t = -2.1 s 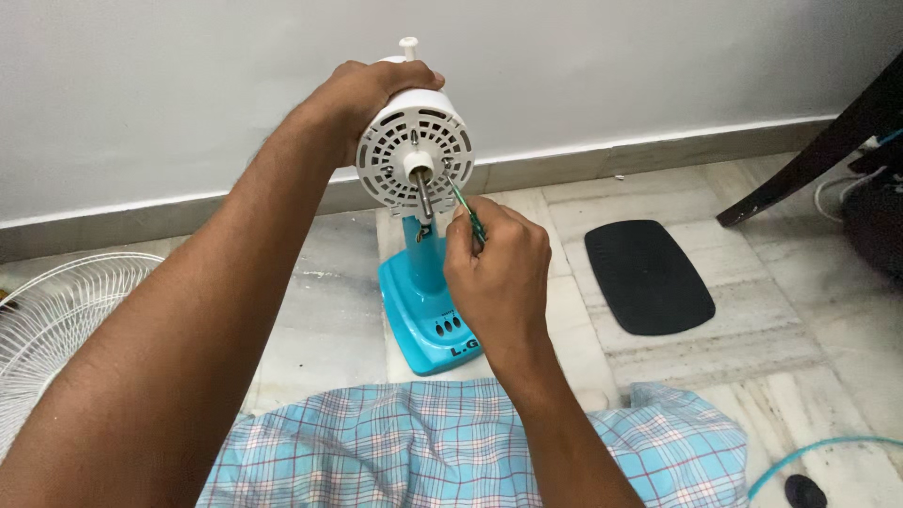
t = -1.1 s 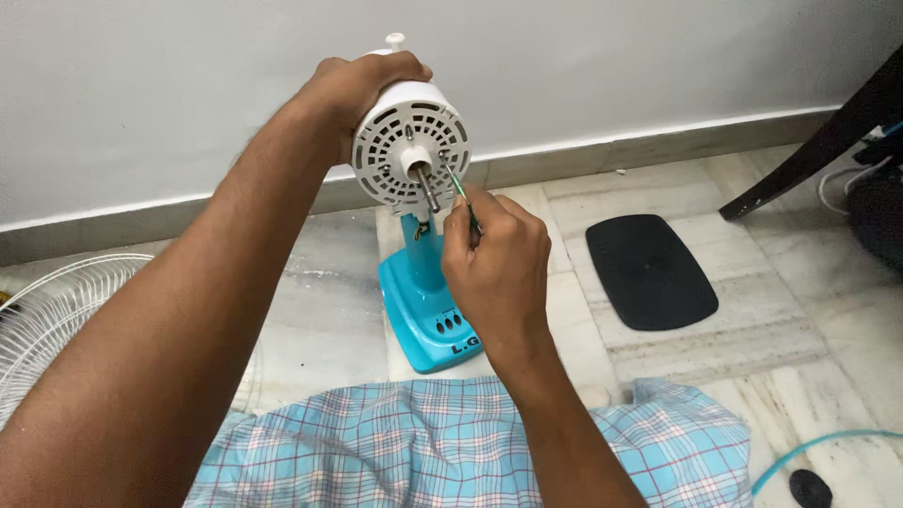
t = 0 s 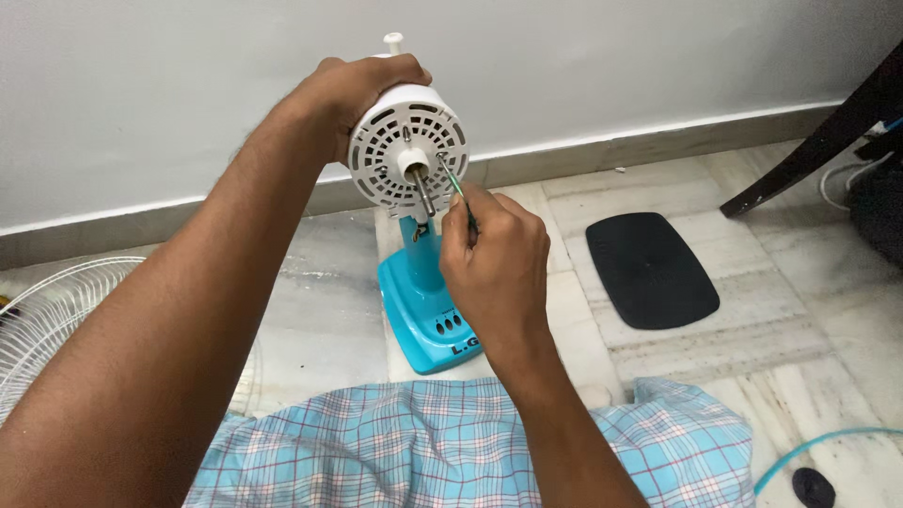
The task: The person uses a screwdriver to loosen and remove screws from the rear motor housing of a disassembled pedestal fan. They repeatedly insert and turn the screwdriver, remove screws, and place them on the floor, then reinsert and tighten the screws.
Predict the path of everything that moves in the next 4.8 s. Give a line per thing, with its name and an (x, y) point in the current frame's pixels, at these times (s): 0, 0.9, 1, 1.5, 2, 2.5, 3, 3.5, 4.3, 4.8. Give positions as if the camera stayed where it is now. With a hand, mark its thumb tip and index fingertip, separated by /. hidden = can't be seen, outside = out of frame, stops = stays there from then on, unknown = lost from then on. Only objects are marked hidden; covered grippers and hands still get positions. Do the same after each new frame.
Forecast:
green-handled screwdriver: (464, 203) (482, 162) (469, 158) (458, 155) (484, 160) (466, 153) (465, 157) (441, 171) (493, 168) (486, 174)
fan body with white motor and blue base: (412, 186) (411, 188) (406, 185) (406, 182) (408, 181) (407, 182) (411, 181) (400, 180) (395, 167) (398, 160)
left hand: (414, 72)/(401, 104) (409, 76)/(409, 97) (410, 74)/(408, 103) (408, 70)/(406, 101) (412, 69)/(400, 101) (413, 73)/(393, 103) (416, 72)/(402, 108) (400, 59)/(380, 73) (413, 239)/(298, 123) (453, 198)/(344, 111)
right hand: (455, 200)/(450, 198) (438, 171)/(455, 164) (432, 159)/(448, 156) (435, 154)/(447, 151) (446, 161)/(450, 157) (437, 156)/(444, 154) (436, 156)/(445, 154) (426, 168)/(439, 155) (445, 169)/(454, 161) (441, 172)/(449, 162)

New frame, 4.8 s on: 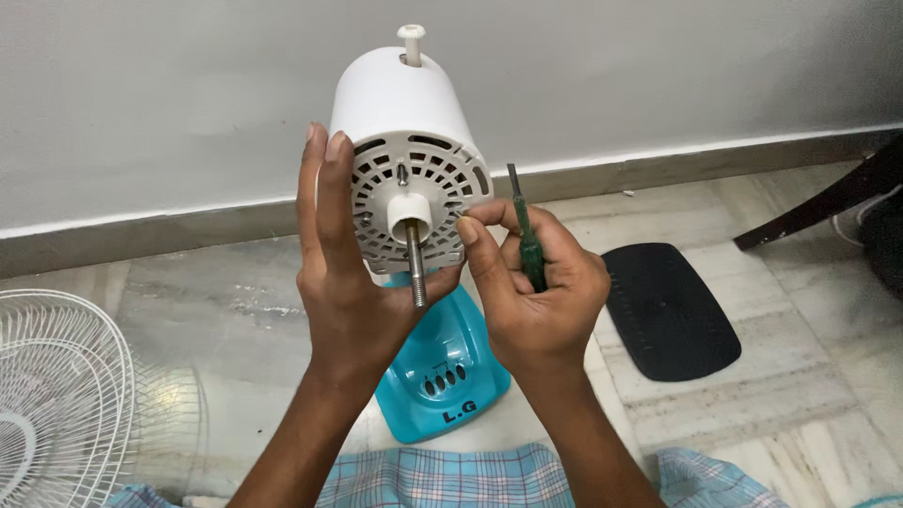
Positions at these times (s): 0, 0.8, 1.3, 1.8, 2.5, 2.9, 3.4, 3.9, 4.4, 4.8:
green-handled screwdriver: (526, 233) (507, 230) (505, 211) (495, 220) (492, 202) (494, 198) (525, 186) (565, 216) (539, 249) (536, 252)
fan body with white motor and blue base: (411, 210) (411, 210) (410, 208) (414, 210) (412, 208) (412, 204) (419, 204) (427, 204) (437, 205) (438, 206)
small metal screw: (457, 213) (453, 202) (451, 195) hidden hidden hidden hidden (470, 193) (478, 195) (478, 196)
left hand: (474, 253)/(341, 148) (473, 247)/(343, 166) (458, 245)/(348, 165) (462, 243)/(354, 166) (465, 241)/(351, 165) (471, 241)/(348, 167) (470, 240)/(351, 167) (476, 242)/(369, 154) (481, 243)/(378, 153) (484, 241)/(381, 155)
right hand: (467, 226)/(477, 212) (458, 215)/(472, 198) (458, 204)/(469, 192) (463, 207)/(484, 192) (461, 201)/(474, 185) (460, 194)/(477, 184) (464, 195)/(487, 205) (545, 222)/(560, 219) (524, 259)/(535, 257) (516, 262)/(528, 258)

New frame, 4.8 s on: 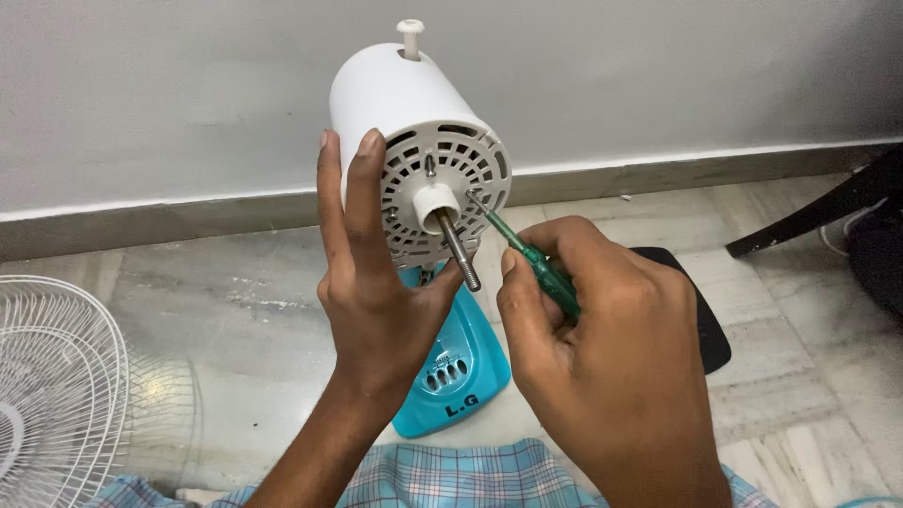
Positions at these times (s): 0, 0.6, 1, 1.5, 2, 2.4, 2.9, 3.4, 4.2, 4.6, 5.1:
green-handled screwdriver: (529, 254) (525, 253) (526, 254) (525, 254) (510, 244) (522, 255) (527, 249) (534, 264) (532, 257) (514, 243) (523, 257)
right hand: (510, 264)/(521, 260) (512, 264)/(521, 263) (511, 265)/(519, 261) (510, 264)/(522, 259) (511, 257)/(517, 266) (512, 276)/(553, 232) (507, 253)/(524, 256) (516, 250)/(527, 237) (508, 240)/(513, 233) (509, 232)/(524, 224) (511, 269)/(545, 246)

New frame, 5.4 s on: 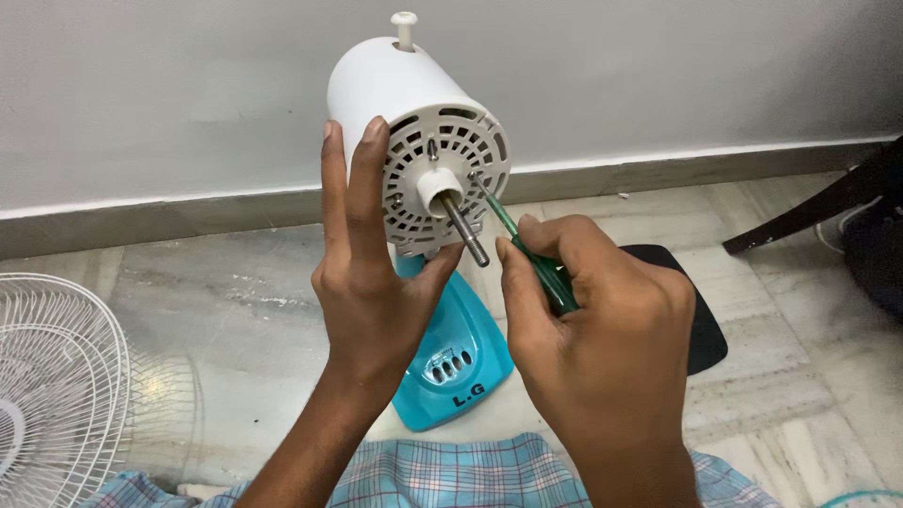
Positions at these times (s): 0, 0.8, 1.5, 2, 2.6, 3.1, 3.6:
green-handled screwdriver: (526, 248) (536, 243) (530, 250) (521, 248) (523, 236) (533, 251) (508, 235)
fan body with white motor and blue base: (430, 190) (434, 192) (421, 197) (426, 203) (434, 208) stops
small metal screw: (474, 179) (487, 178) (488, 181) (486, 188) (492, 197) stops
left hand: (464, 236)/(371, 136) (482, 237)/(328, 155) (452, 224)/(431, 198) (451, 224)/(425, 188) (457, 225)/(427, 190) stops
right hand: (511, 247)/(528, 233) (519, 258)/(542, 228) (519, 251)/(523, 278) (506, 255)/(543, 220) (506, 243)/(552, 254) (518, 245)/(535, 266) (519, 256)/(529, 266)

